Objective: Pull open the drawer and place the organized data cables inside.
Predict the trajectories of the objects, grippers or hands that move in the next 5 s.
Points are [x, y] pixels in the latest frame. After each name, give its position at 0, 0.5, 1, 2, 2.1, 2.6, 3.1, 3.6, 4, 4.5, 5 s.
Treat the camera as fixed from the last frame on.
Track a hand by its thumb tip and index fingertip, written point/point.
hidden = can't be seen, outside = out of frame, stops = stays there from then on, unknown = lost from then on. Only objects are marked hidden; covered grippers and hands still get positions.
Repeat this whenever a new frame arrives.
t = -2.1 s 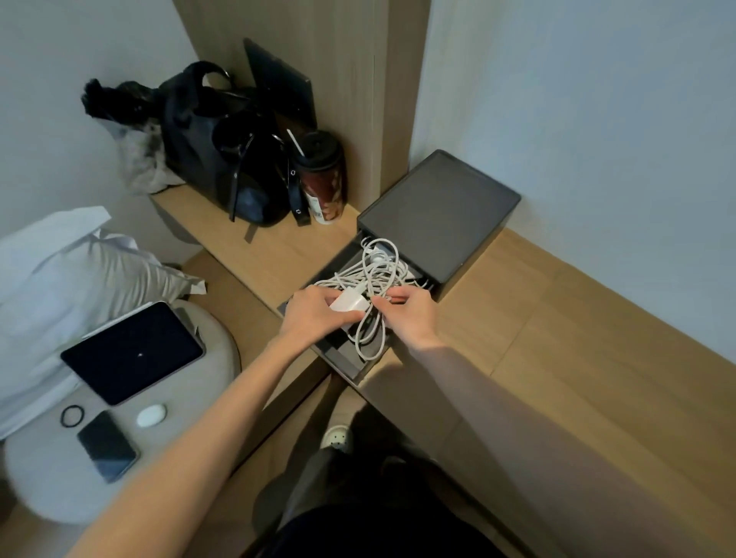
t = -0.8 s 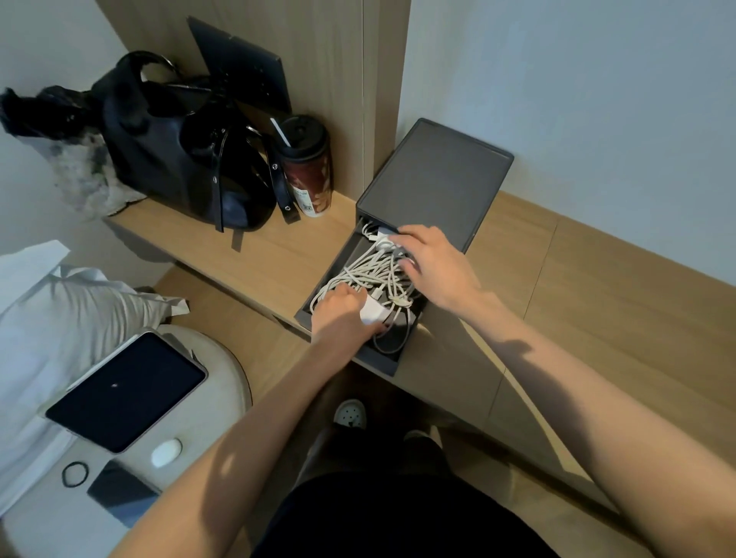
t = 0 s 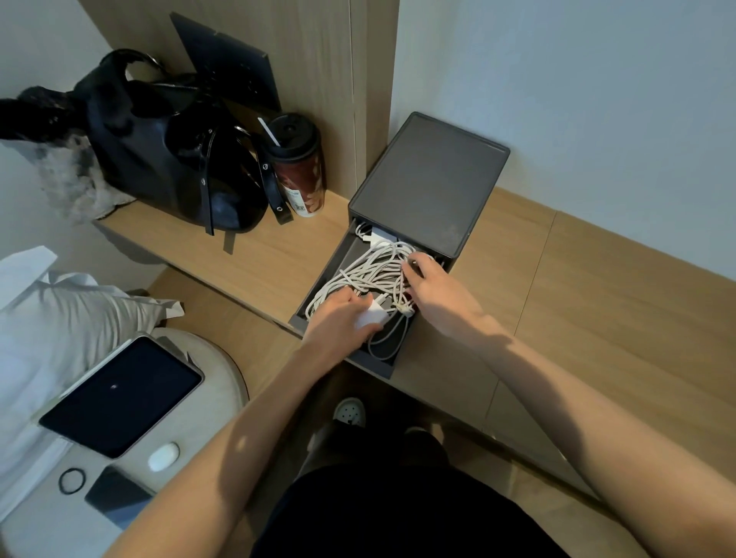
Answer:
large white charger with coiled cable: [365, 293] [366, 292] [365, 305] [371, 310] [363, 310] stops
small white charger with bundled cable: hidden hidden hidden outside outside outside outside outside outside outside [735, 367]
left hand: [380, 319]/[370, 292] [388, 328]/[370, 297] [360, 298]/[356, 270] [375, 257]/[387, 232] [402, 256]/[414, 230] [656, 334]/[667, 305] outside outside outside outside outside
right hand: [406, 285]/[401, 259] [416, 286]/[419, 248] [387, 276]/[379, 246] [433, 263]/[423, 239] [463, 269]/[456, 244] [707, 383]/[697, 351] outside outside outside outside outside

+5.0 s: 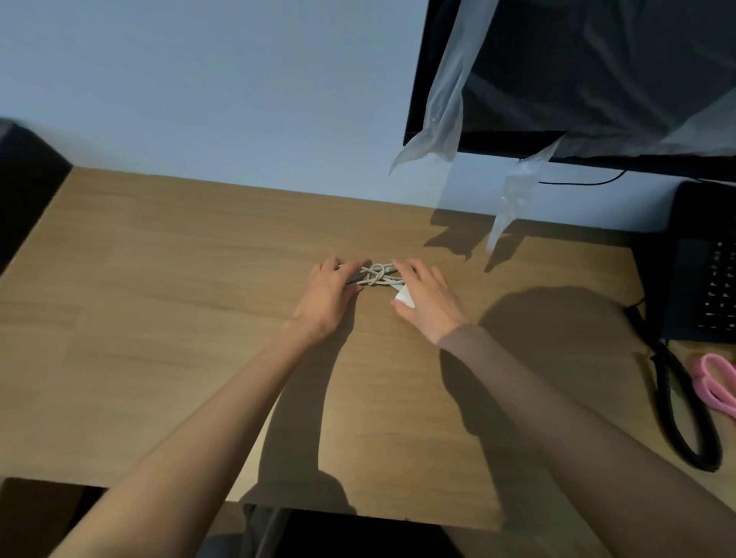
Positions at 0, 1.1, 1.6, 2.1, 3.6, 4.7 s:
small white charger with bundled cable: [384, 278] [99, 250] outside outside outside outside
left hand: [356, 284]/[366, 258] [33, 268]/[30, 221] outside outside outside outside
right hand: [393, 297]/[396, 255] [103, 278]/[82, 214] outside outside outside outside

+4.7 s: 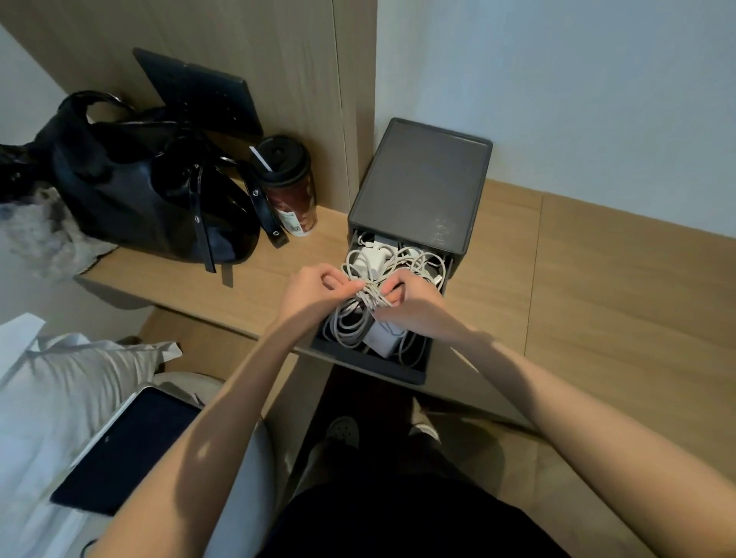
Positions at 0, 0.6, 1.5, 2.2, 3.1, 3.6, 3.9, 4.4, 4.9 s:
small white charger with bundled cable: [369, 280] [383, 267] [370, 270] [370, 270] hidden hidden hidden hidden hidden
dark gray plastic drawer: [383, 311] [383, 311] [388, 308] [388, 296] [391, 279] [390, 277] [391, 274] [401, 251] [402, 251]
left hand: [365, 282]/[348, 287] [369, 283]/[376, 248] [369, 365]/[371, 306] [369, 335]/[355, 320] [380, 305]/[386, 240] [381, 305]/[386, 239] [380, 298]/[387, 222] [398, 238]/[409, 201] [399, 239]/[407, 202]
right hand: [375, 315]/[381, 296] [402, 294]/[399, 262] [402, 302]/[403, 268] [414, 289]/[416, 260] [389, 312]/[421, 269] [381, 310]/[412, 247] [392, 312]/[420, 241] [424, 270]/[428, 240] [428, 263]/[425, 236]

